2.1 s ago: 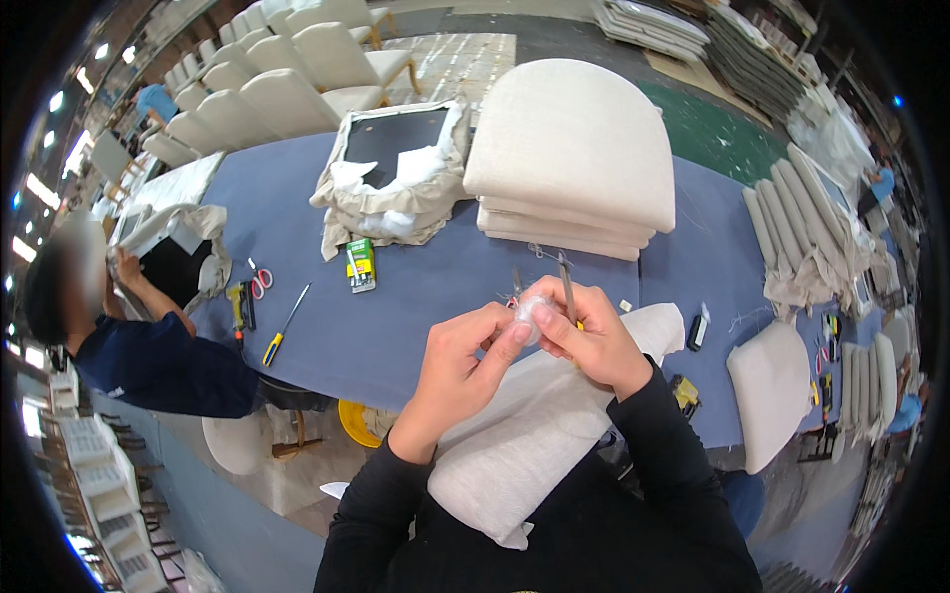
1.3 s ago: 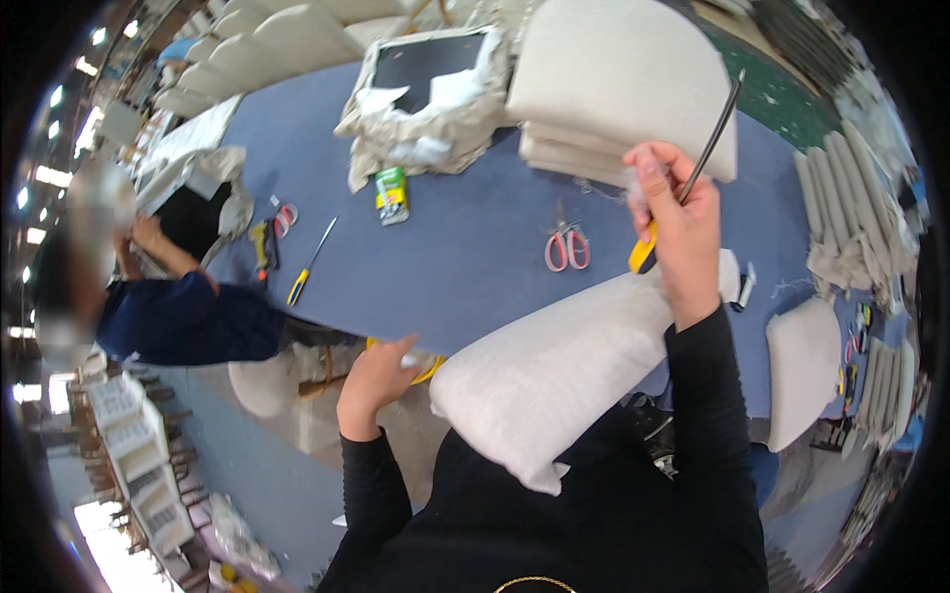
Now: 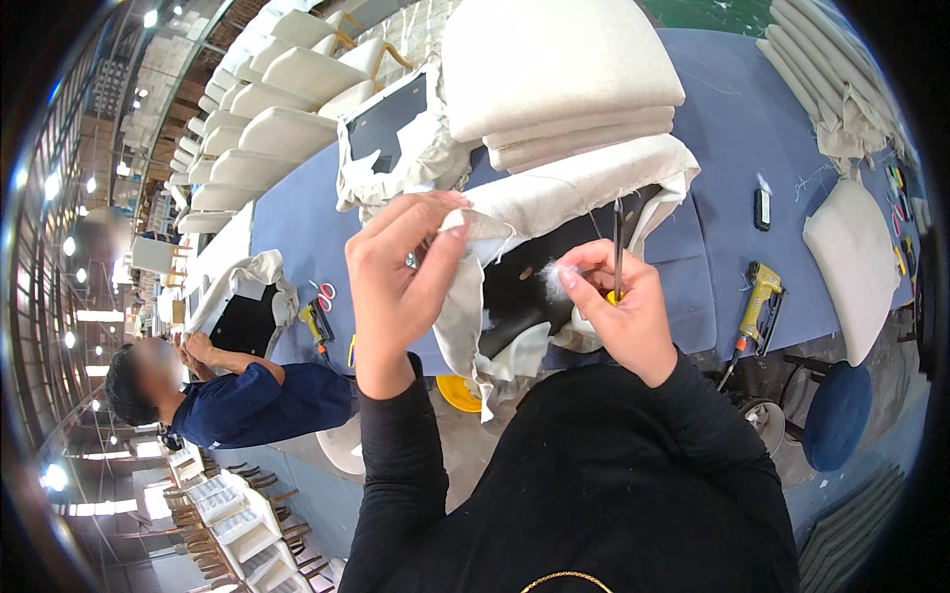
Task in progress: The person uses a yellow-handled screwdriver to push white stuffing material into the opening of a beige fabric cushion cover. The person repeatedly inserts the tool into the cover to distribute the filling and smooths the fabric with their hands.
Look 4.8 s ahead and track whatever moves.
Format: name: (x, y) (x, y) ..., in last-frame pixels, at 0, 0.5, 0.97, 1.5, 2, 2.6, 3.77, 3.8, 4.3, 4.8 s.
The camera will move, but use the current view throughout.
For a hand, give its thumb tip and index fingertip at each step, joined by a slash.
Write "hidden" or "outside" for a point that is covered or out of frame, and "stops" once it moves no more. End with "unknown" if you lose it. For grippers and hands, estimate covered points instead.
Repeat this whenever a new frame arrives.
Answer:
beige fabric-covered cushion: (549, 252) (531, 250) (511, 245) (517, 253) (515, 249) (512, 254) (549, 277) (555, 277) (581, 297) (590, 317)
yellow-handled screwdriver: (617, 270) (618, 291) (565, 297) (592, 341) (566, 333) (578, 333) (636, 356) (643, 356) (682, 383) (702, 402)
tuft of white stuffing: (554, 279) (513, 294) (468, 294) (489, 337) (474, 331) (469, 326) hidden hidden hidden hidden
left hand: (456, 225)/(453, 229) (438, 219)/(440, 255) (446, 267)/(434, 272) (446, 314)/(443, 293) (433, 317)/(442, 300) (412, 297)/(429, 281) (517, 370)/(481, 246) (521, 376)/(492, 253) (543, 395)/(511, 274) (566, 413)/(537, 291)
right hand: (564, 279)/(560, 270) (525, 297)/(520, 280) (563, 314)/(555, 280) (617, 364)/(586, 322) (587, 356)/(563, 312) (608, 360)/(584, 323) (648, 373)/(628, 337) (655, 375)/(636, 340) (688, 398)/(673, 366) (714, 425)/(677, 378)

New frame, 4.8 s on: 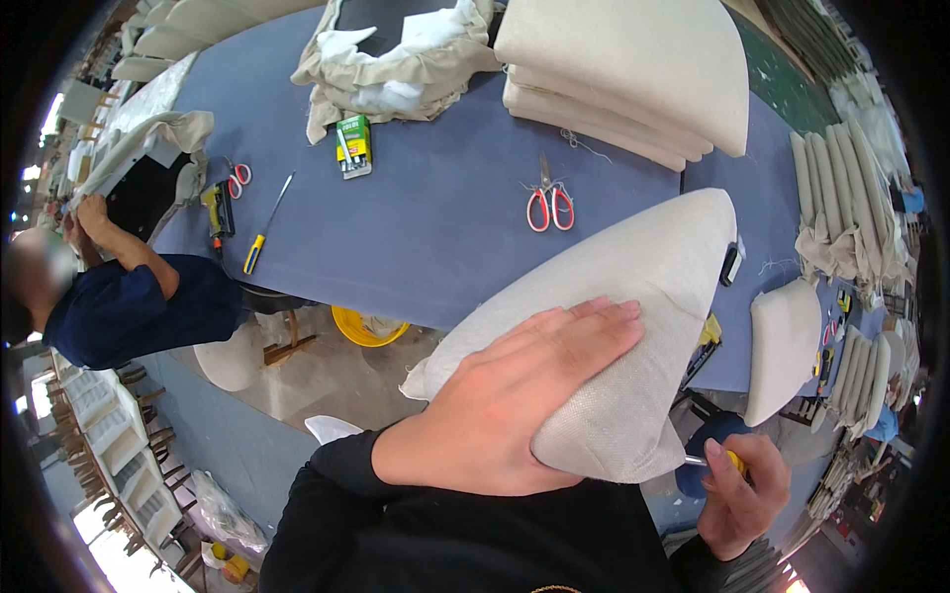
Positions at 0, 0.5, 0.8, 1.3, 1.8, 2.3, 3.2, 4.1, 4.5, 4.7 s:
beige fabric-covered cushion: (609, 334) (609, 336) (601, 349) (592, 352) (606, 338) (601, 345) (601, 349) (578, 330) stops
yellow-handled screwdriver: (710, 463) (708, 456) (712, 466) (729, 445) (766, 406) (758, 413) (767, 334) (380, 80) (392, 71) (398, 47)
tuft of white stuffing: hidden hidden hidden hidden hidden hidden (333, 102) (353, 85) (305, 66) (289, 50)
left hand: (594, 454)/(637, 323) (579, 438)/(617, 301) (590, 450)/(630, 326) (588, 468)/(644, 350) (610, 505)/(654, 486) (602, 505)/(672, 451) (517, 261)/(526, 225) (384, 92)/(385, 98) (339, 78)/(353, 79) (360, 70)/(369, 72)
right hand: (703, 479)/(708, 444) (694, 468)/(711, 437) (692, 476)/(708, 444) (697, 443)/(718, 436) (721, 388)/(697, 339) (716, 398)/(696, 339) (703, 327)/(695, 303) (395, 93)/(381, 74) (374, 84)/(376, 87) (371, 59)/(378, 69)

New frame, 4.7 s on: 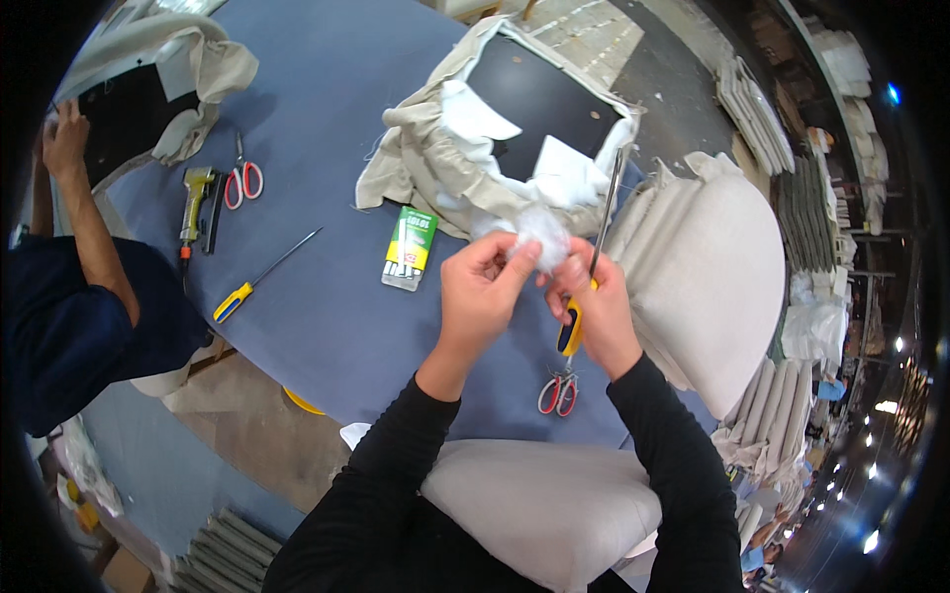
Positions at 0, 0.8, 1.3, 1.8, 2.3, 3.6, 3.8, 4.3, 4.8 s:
beige fabric-covered cushion: (542, 504) (542, 504) (542, 504) (542, 504) (542, 504) (618, 476) (622, 475) (620, 469) (613, 473)
yellow-handled screwdriver: (592, 267) (649, 464) (696, 519) (678, 497) (720, 470) (678, 532) (680, 552) (692, 577) (641, 549)
tuft of white stuffing: (540, 237) (666, 518) (717, 578) (734, 544) (726, 539) outside outside outside (709, 582)
left hand: (530, 247)/(532, 251) (394, 449)/(400, 432) (666, 541)/(700, 504) (665, 505)/(666, 488) (705, 481)/(701, 464) (664, 558)/(666, 547) (661, 573)/(665, 563) (682, 570)/(691, 566) (631, 554)/(630, 548)
right hand: (557, 255)/(544, 255) (641, 462)/(631, 461) (706, 510)/(704, 493) (730, 495)/(718, 471) (681, 592)/(694, 541) (705, 557)/(708, 557) stops

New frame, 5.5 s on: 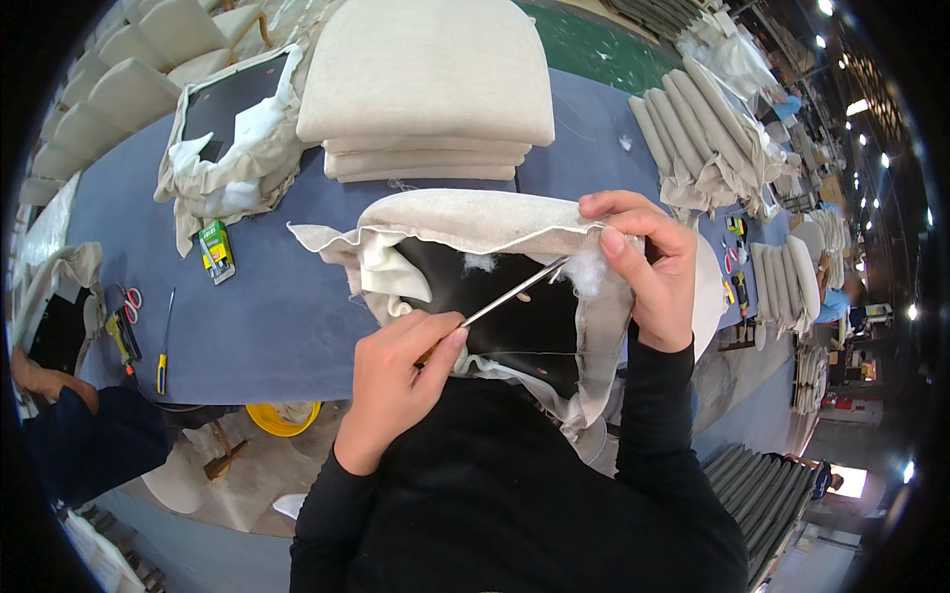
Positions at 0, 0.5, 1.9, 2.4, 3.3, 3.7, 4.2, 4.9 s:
beige fabric-covered cushion: (505, 285) (508, 283) (495, 372) (485, 380) (476, 392) (476, 391) (473, 393) (470, 398)
yellow-handled screwdriver: (475, 317) (461, 337) (417, 445) (402, 476) (414, 471) (412, 451) (415, 478) (419, 483)
left hand: (459, 333)/(459, 326) (457, 344)/(457, 336) (417, 449)/(412, 437) (404, 479)/(400, 470) (422, 477)/(413, 461) (423, 462)/(412, 441) (423, 488)/(413, 467) (424, 491)/(416, 474)
right hand: (599, 243)/(594, 236) (621, 346)/(609, 268) (591, 454)/(606, 395) (582, 469)/(601, 401) (573, 492)/(582, 435) (583, 484)/(586, 427) (585, 483)/(581, 433) (563, 489)/(589, 425)

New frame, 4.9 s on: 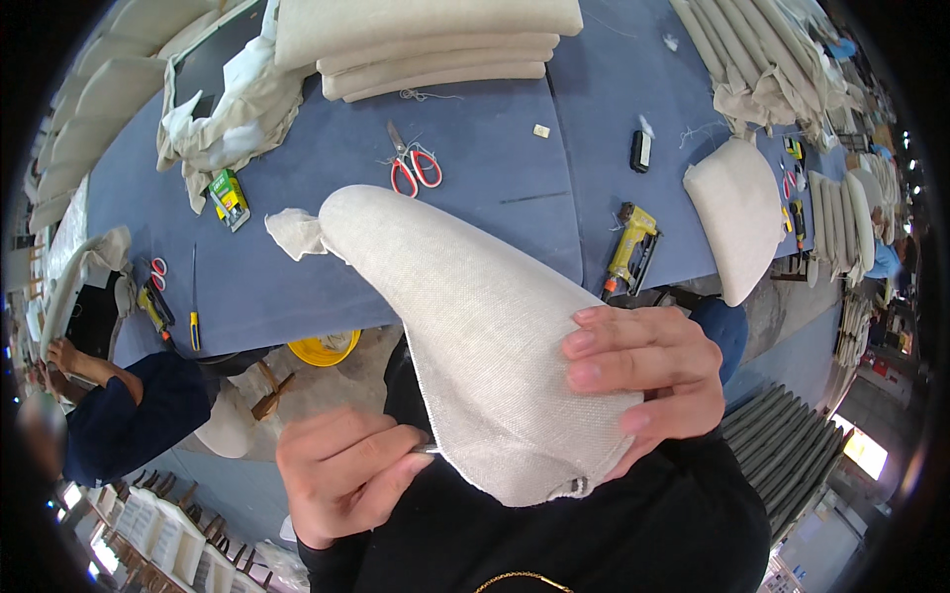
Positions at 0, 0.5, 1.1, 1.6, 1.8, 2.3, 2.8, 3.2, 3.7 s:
beige fabric-covered cushion: (482, 341) (500, 341) (495, 333) (469, 331) (455, 331) (449, 314) (474, 305) (509, 331) (480, 357)
yellow-handled screwdriver: (416, 448) (402, 456) (409, 446) (388, 382) (379, 388) (221, 423) (140, 495) (259, 557) (646, 154)
left hand: (423, 456)/(412, 438) (412, 466)/(397, 447) (416, 458)/(399, 437) (399, 393)/(385, 371) (390, 403)/(373, 379) (241, 455)/(237, 436) unknown
right hand: (579, 472)/(613, 411) (574, 473)/(657, 377) (584, 466)/(630, 369) (563, 442)/(598, 358) (552, 452)/(608, 354) (538, 416)/(542, 404) (514, 369)/(546, 252) (536, 422)/(540, 313) (503, 278)/(530, 113)

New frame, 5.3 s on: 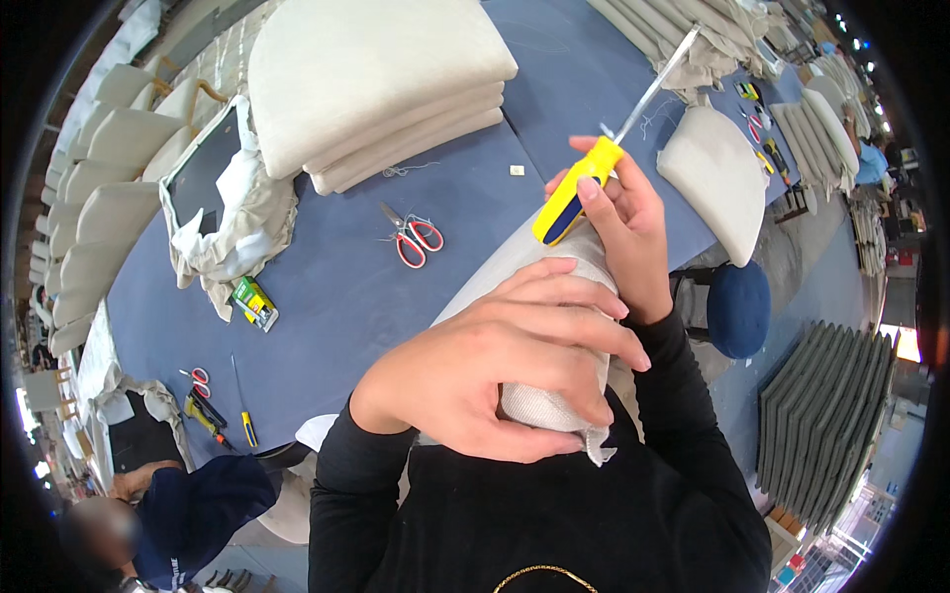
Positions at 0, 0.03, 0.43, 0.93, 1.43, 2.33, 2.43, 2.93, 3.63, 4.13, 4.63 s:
beige fabric-covered cushion: (542, 319) (541, 317) (549, 302) (549, 310) (549, 331) (534, 329) (526, 332) (479, 348) stops
yellow-handled screwdriver: (612, 145) (620, 145) (814, 287) (773, 278) (641, 194) (596, 167) (539, 121) (230, 214) (260, 252) (250, 259) (293, 215)
small wisp of white stuffing: hidden hidden hidden hidden hidden (244, 255) (244, 255) (244, 255) (259, 260) (231, 274) hidden
left hand: (559, 439)/(601, 416) (559, 439)/(603, 412) (553, 440)/(572, 293) (552, 453)/(576, 314) (570, 459)/(602, 299) (479, 495)/(504, 438) (446, 498)/(472, 448) (259, 253)/(263, 259) (255, 256)/(259, 260) (226, 279)/(234, 273) (274, 255)/(284, 253)
right hand: (583, 179)/(575, 144) (585, 182)/(577, 147) (783, 326)/(796, 217) (762, 278)/(768, 203) (614, 193)/(627, 178) (564, 194)/(572, 155) (512, 160)/(513, 124) (219, 238)/(223, 235) (263, 256)/(257, 250) (260, 260)/(247, 249) (287, 239)/(289, 235)

